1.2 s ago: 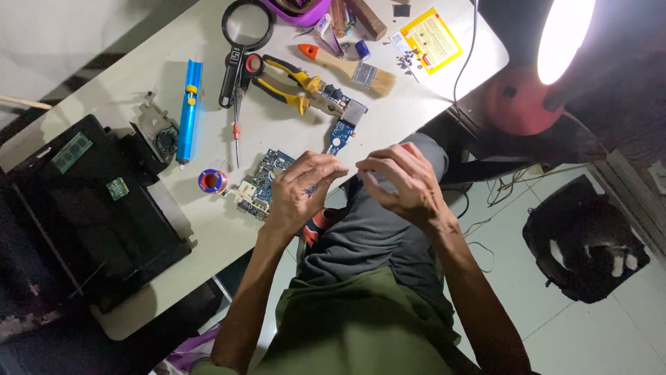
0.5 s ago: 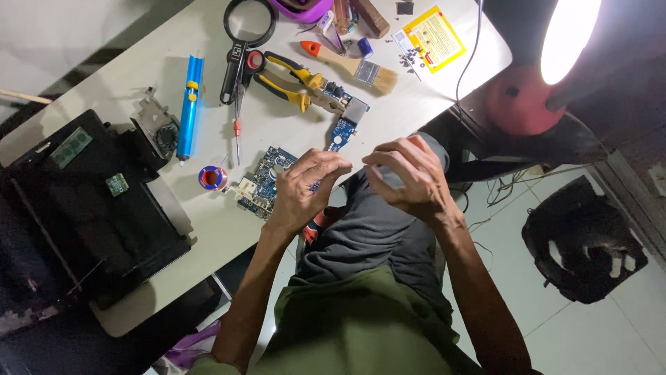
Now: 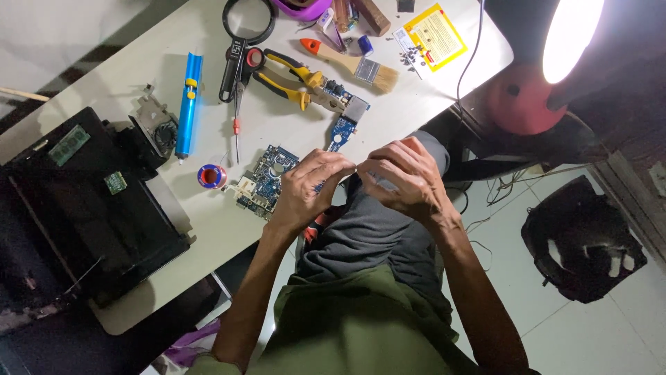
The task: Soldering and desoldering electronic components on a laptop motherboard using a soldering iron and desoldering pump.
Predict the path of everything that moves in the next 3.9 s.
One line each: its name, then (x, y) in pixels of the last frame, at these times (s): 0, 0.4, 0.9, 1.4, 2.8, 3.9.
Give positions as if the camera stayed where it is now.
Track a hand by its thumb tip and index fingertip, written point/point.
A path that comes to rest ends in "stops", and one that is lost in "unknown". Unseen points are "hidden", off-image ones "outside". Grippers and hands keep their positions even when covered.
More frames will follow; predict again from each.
yellow-handled pliers: (299, 83) (299, 83) (299, 83) (299, 83) (441, 181) (425, 193)
left hand: (346, 168)/(353, 168) (345, 166)/(352, 166) (343, 168)/(348, 165) (312, 122)/(313, 116) (349, 105)/(352, 101) (406, 141)/(410, 135)
right hand: (363, 168)/(365, 167) (364, 169)/(363, 165) (359, 165)/(359, 164) (349, 132)/(351, 116) (461, 171)/(443, 161) (420, 201)/(413, 196)

